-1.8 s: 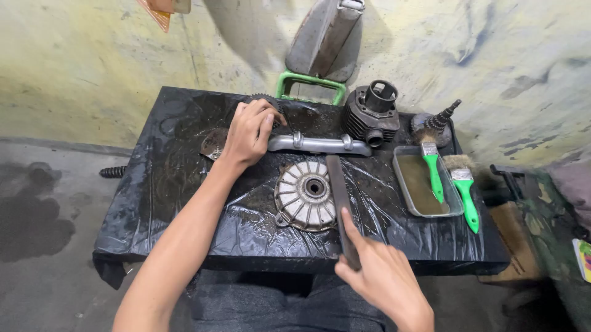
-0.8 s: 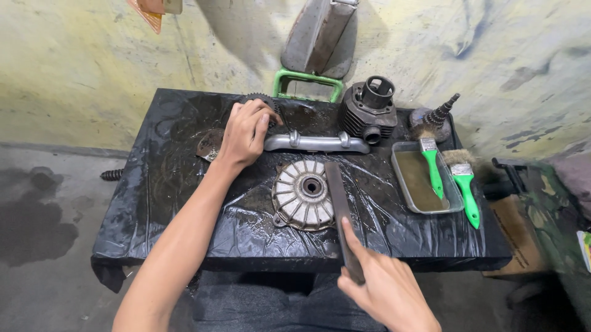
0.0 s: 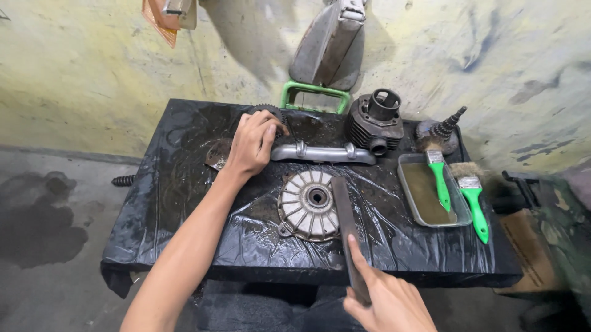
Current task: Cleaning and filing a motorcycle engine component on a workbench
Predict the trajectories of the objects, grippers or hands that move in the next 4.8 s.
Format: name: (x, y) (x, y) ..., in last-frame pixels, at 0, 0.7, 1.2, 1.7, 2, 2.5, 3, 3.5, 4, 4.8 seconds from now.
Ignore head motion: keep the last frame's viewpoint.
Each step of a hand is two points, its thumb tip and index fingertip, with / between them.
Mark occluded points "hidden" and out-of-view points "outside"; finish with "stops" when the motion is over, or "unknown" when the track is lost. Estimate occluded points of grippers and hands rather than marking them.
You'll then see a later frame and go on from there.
flat metal file: (349, 236) (351, 236) (344, 194) (330, 176) (310, 176) (326, 175) (343, 187) (341, 199) (343, 226) (316, 222)
right hand: (348, 297)/(352, 232) (354, 297)/(354, 232) (364, 237)/(349, 193) (375, 195)/(340, 182) (355, 188)/(320, 179) (375, 188)/(336, 182) (389, 227)/(354, 191) (331, 242)/(342, 197) (343, 283)/(347, 230) (378, 240)/(330, 218)

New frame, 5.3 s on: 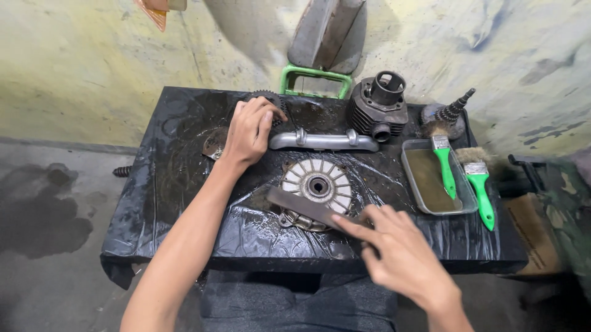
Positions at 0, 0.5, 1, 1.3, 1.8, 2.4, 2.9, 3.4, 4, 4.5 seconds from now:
flat metal file: (321, 213) (295, 205) (293, 201) (292, 185) (323, 216) (329, 214) (390, 219) (317, 161) (346, 163) (314, 164)
right hand: (365, 249)/(331, 214) (289, 257)/(297, 208) (282, 253)/(295, 204) (280, 230)/(293, 186) (377, 250)/(345, 216) (393, 225)/(346, 205) (441, 258)/(411, 223) (355, 185)/(336, 174) (400, 172)/(365, 168) (372, 169)/(336, 168)

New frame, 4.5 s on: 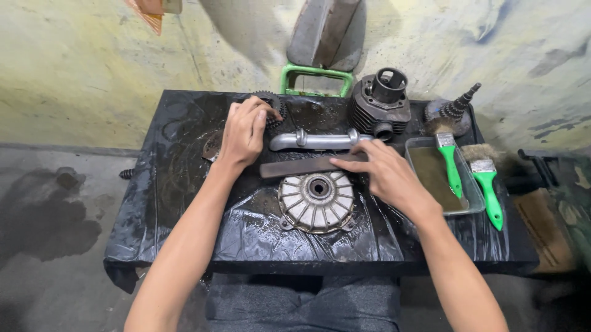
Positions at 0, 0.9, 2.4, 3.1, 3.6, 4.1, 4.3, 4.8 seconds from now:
flat metal file: (314, 165) (303, 166) (311, 212) (319, 214) (337, 218) (299, 219) (291, 197) (294, 207)
right hand: (373, 169)/(336, 169) (362, 172)/(326, 168) (382, 239)/(338, 208) (385, 231)/(343, 209) (405, 246)/(358, 215) (297, 272)/(308, 233) (281, 245)/(298, 212) (286, 259)/(301, 223)

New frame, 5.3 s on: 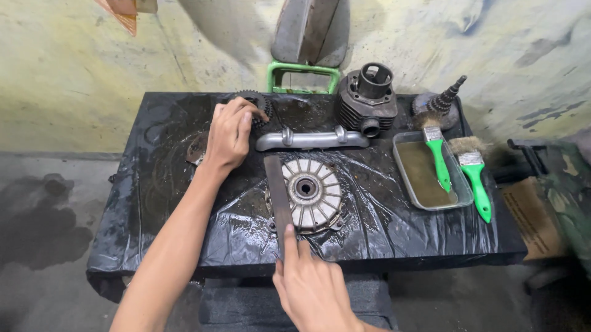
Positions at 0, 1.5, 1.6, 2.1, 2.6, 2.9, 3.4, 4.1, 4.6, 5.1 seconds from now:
flat metal file: (282, 211) (337, 207) (341, 225) (333, 187) (332, 183) (337, 206) (333, 180) (319, 164) (288, 167) (307, 164)
right hand: (278, 264)/(290, 226) (331, 264)/(337, 221) (334, 285)/(342, 239) (334, 238)/(335, 196) (330, 226)/(333, 190) (334, 265)/(337, 221) (339, 225)/(335, 189) (380, 179)/(340, 171) (325, 168)/(301, 168) (327, 167)/(312, 174)

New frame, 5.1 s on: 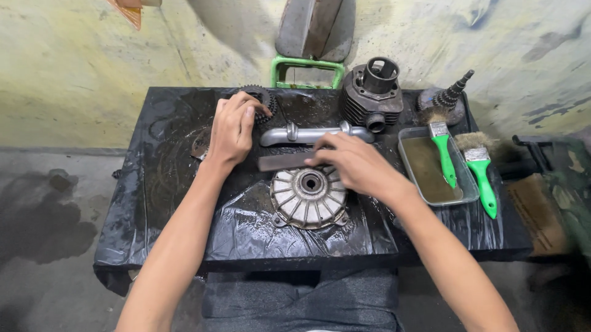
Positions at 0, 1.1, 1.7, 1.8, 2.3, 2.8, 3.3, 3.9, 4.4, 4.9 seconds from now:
flat metal file: (311, 160) (315, 159) (331, 163) (322, 160) (335, 184) (338, 204) (361, 201) (332, 206) (314, 217) (293, 211)
left hand: (250, 106)/(268, 114) (261, 109)/(274, 119) (266, 112)/(278, 120) (269, 114)/(280, 120) (269, 114)/(282, 121) (268, 117)/(281, 121) (258, 110)/(274, 114) (260, 111)/(276, 117) (263, 111)/(277, 117) (251, 106)/(268, 111)
right hand: (331, 162)/(316, 169) (331, 166)/(314, 171) (346, 171)/(326, 172) (336, 173)/(318, 168) (328, 194)/(331, 172) (327, 211)/(333, 188) (372, 210)/(353, 195) (356, 216)/(319, 204) (320, 236)/(303, 205) (287, 224)/(288, 199)

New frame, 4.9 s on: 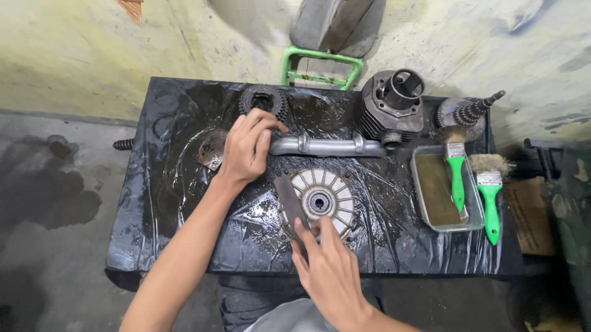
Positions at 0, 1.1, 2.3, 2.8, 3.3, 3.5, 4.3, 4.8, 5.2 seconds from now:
flat metal file: (302, 231) (337, 225) (344, 188) (509, 183) (482, 204) stops
wide green-handled paintbrush: (489, 197) (489, 197) (489, 197) (489, 197) (489, 197) (489, 197) (490, 193) (541, 184) (492, 187)
right hand: (295, 246)/(298, 221) (344, 247)/(331, 234) (353, 209)/(343, 189) (501, 206)/(505, 187) (504, 213)/(505, 208) (506, 205)/(504, 202) (493, 206)/(494, 207) (545, 199)/(551, 195) (513, 203)/(518, 197)

